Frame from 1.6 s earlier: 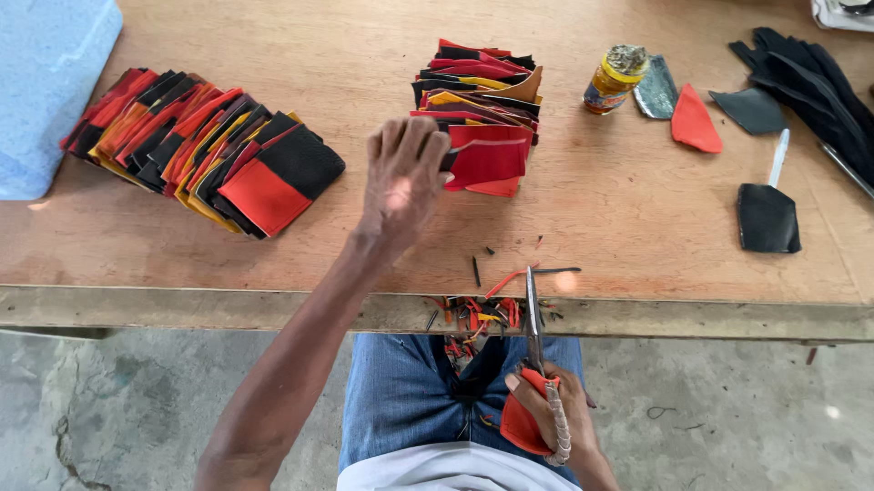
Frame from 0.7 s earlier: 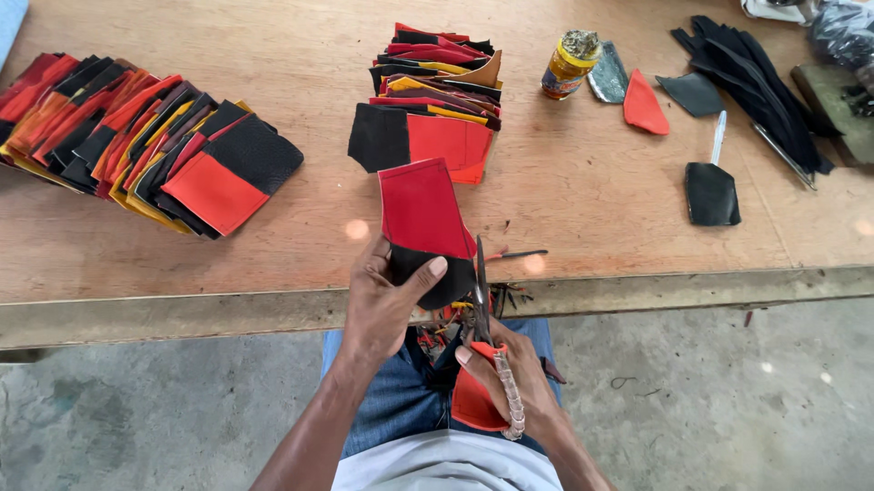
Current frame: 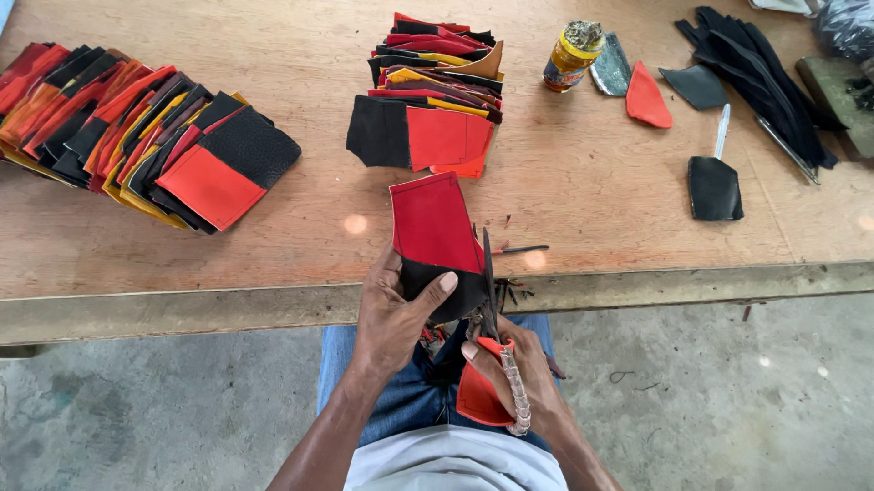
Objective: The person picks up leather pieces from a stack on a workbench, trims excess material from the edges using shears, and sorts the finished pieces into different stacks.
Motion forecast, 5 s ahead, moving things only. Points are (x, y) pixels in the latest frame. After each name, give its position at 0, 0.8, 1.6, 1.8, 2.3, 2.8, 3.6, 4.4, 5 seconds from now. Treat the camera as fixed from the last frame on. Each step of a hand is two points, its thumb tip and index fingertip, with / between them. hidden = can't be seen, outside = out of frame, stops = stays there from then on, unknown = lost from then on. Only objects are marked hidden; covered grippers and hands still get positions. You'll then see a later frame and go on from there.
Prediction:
metal shears with red padded handle: (493, 334) (506, 333) (479, 350) (467, 355) (482, 355) stops
crimson and black leather piece: (438, 247) (447, 272) (403, 245) (409, 231) (417, 290) (426, 308) (412, 287) (416, 295) (424, 309)
left hand: (455, 276)/(439, 232) (439, 309)/(439, 253) (369, 253)/(346, 207) (382, 246)/(377, 218) (423, 260)/(411, 240) (432, 275)/(422, 249) (413, 258)/(400, 239) (418, 265)/(406, 240) (429, 279)/(416, 251)
right hand: (466, 347)/(474, 345) (483, 346)/(500, 333) (451, 366)/(469, 376) (438, 372)/(458, 378) (451, 377)/(463, 373) (444, 368)/(442, 331) (446, 379)/(463, 381) (444, 382)/(458, 383) (457, 370)/(450, 356)

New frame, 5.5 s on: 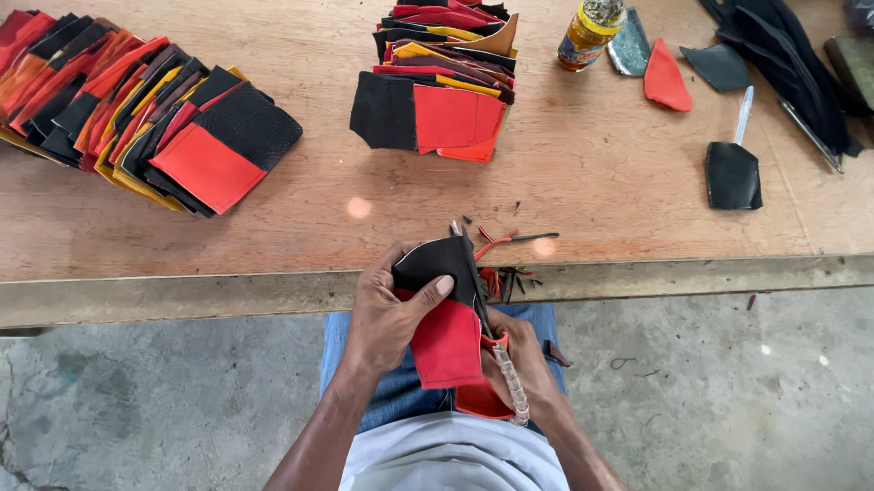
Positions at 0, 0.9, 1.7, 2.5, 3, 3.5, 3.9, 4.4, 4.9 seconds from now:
metal shears with red padded handle: (488, 327) (487, 333) (486, 364) (492, 367) (509, 325) (505, 324) (517, 322) stops
crimson and black leather piece: (442, 310) (424, 301) (386, 340) (395, 356) (200, 145) (219, 120) (215, 135) stops
left hand: (452, 278)/(445, 255) (425, 270)/(426, 247) (419, 315)/(422, 306) (433, 340)/(433, 329) (175, 157)/(129, 135) (240, 167)/(226, 123) (358, 135)/(371, 84) (388, 130)/(399, 99) (387, 121)/(406, 89)
right hand: (468, 347)/(462, 333) (466, 354)/(484, 367) (472, 395)/(484, 377) (480, 389)/(502, 397) (488, 351)/(492, 346) (482, 348)/(489, 348) (494, 337)/(500, 348) stops

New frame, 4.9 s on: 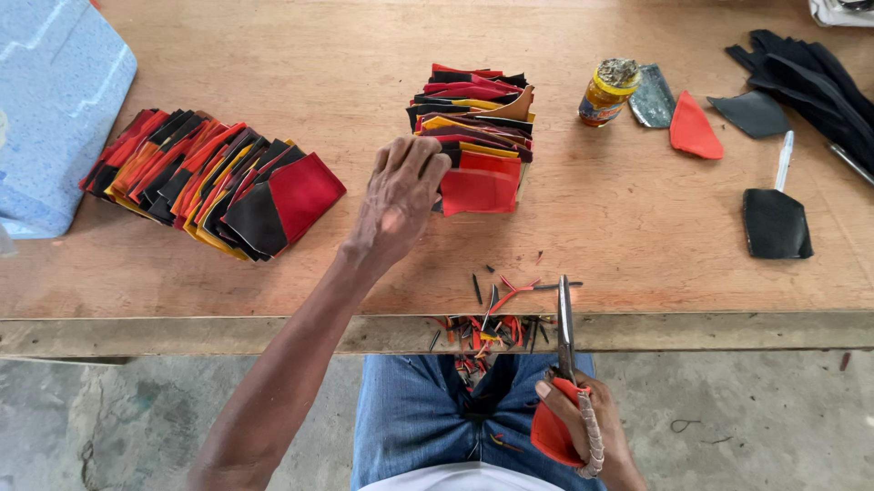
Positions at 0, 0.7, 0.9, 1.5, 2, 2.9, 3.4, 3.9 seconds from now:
metal shears with red padded handle: (568, 374) (574, 369) (578, 372) (584, 376) (523, 398) (528, 397) (539, 402) (570, 410)
red and black tapered leather piece: (456, 185) (386, 223) (385, 229) (384, 237) (440, 333) (447, 338) (444, 337) (430, 332)
left hand: (430, 187)/(445, 161) (413, 229)/(411, 215) (380, 223)/(404, 213) (414, 238)/(427, 228) (487, 348)/(470, 361) (494, 354)/(476, 374) (470, 342)/(462, 324) (452, 368)/(447, 328)
right hand: (541, 385)/(553, 399) (549, 382)/(560, 379) (551, 383)/(562, 381) (555, 383)/(565, 387) (501, 414)/(515, 418) (507, 411)/(517, 425) (515, 420)/(535, 438) (528, 431)/(537, 424)

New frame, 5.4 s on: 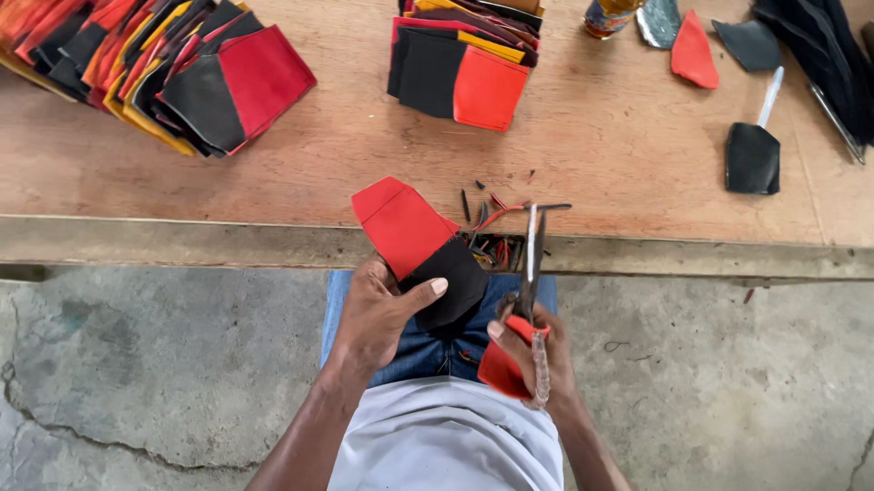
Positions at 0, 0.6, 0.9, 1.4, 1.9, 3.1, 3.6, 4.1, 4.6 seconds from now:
metal shears with red padded handle: (527, 308) (477, 332) (480, 323) (485, 324) (486, 330) (480, 337) (480, 332) (498, 319) (519, 311)
red and black tapered leather piece: (421, 255) (407, 229) (421, 244) (427, 249) (408, 259) (394, 295) (400, 308) (236, 51) (220, 61)
left hand: (443, 284)/(439, 249) (429, 247)/(434, 232) (441, 266)/(447, 251) (448, 274)/(450, 254) (423, 252)/(428, 229) (430, 282)/(430, 274) (442, 299)/(445, 286) (269, 87)/outside (394, 90)/(404, 29)
right hand: (490, 326)/(504, 328) (452, 351)/(465, 353) (456, 339)/(466, 335) (466, 340)/(475, 348) (461, 360)/(476, 357) (463, 353)/(488, 360) (464, 349)/(485, 359) (477, 339)/(489, 343) (496, 330)/(505, 339)

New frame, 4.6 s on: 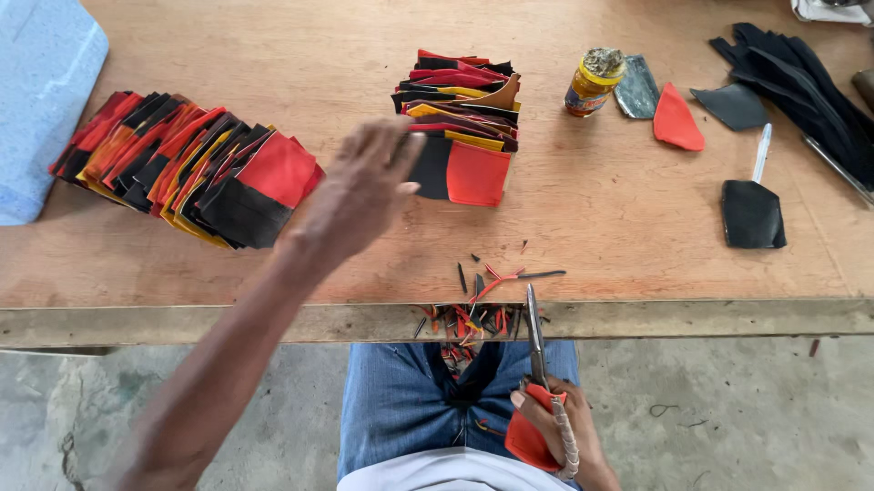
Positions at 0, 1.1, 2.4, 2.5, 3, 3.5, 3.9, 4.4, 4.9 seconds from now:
metal shears with red padded handle: (539, 376) (514, 371) (500, 353) (500, 356) (508, 377) (504, 372) (506, 370) (511, 367) (514, 370)
orange-red and black leather piece: (453, 172) (392, 225) (403, 260) (405, 263) (414, 268) (418, 265) (416, 265) (419, 271) (433, 296)
left hand: (404, 188)/(408, 141) (423, 264)/(426, 236) (441, 276)/(438, 270) (442, 277)/(440, 274) (439, 283)/(437, 259) (448, 288)/(450, 260) (449, 289)/(451, 265) (453, 294)/(454, 272) (462, 313)/(465, 280)
right hand: (517, 397)/(528, 406) (486, 394)/(499, 397) (471, 373)/(484, 378) (473, 375)/(487, 378) (478, 394)/(498, 397) (477, 386)/(499, 387) (480, 385)/(510, 395) (486, 384)/(506, 395) (488, 382)/(505, 395)

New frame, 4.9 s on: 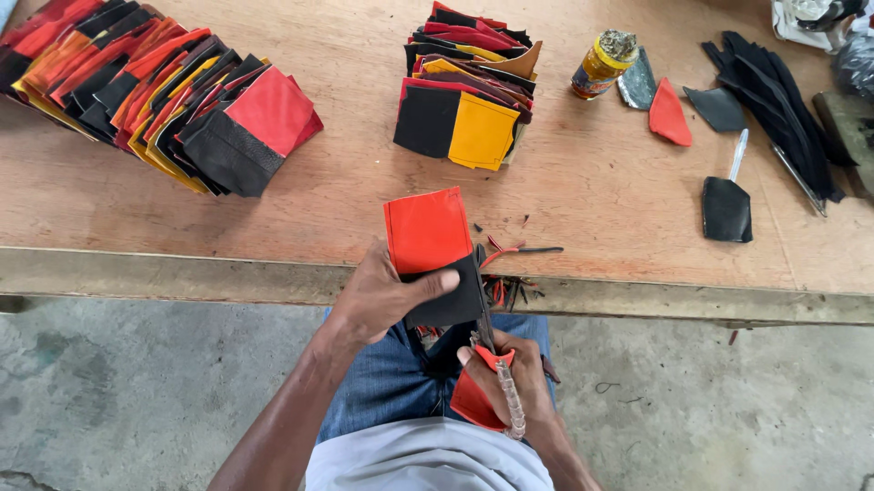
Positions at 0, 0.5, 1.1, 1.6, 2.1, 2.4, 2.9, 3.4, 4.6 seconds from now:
metal shears with red padded handle: (489, 341) (500, 343) (503, 346) (502, 348) (509, 346) (502, 345) (502, 346) (482, 339) (480, 327)
orange-red and black leather piece: (434, 258) (424, 288) (265, 124) stops
yellow and black leather piece: (455, 127) (455, 127) (455, 127) (455, 127) (455, 120) (464, 123) (428, 131) (395, 210) (409, 273)
left hand: (454, 280)/(456, 248) (438, 269)/(441, 245) (273, 129)/(270, 81) (320, 153)/(300, 63) (414, 127)/(432, 83) (429, 144)/(454, 96) (413, 148)/(409, 120) (418, 235)/(410, 204) (446, 292)/(439, 281)
right hand: (463, 352)/(479, 365) (475, 363)/(490, 366) (478, 365)/(485, 368) (479, 363)/(490, 371) (486, 363)/(493, 367) (478, 363)/(489, 367) (479, 367)/(492, 374) (453, 356)/(464, 358) (456, 339)/(455, 335)

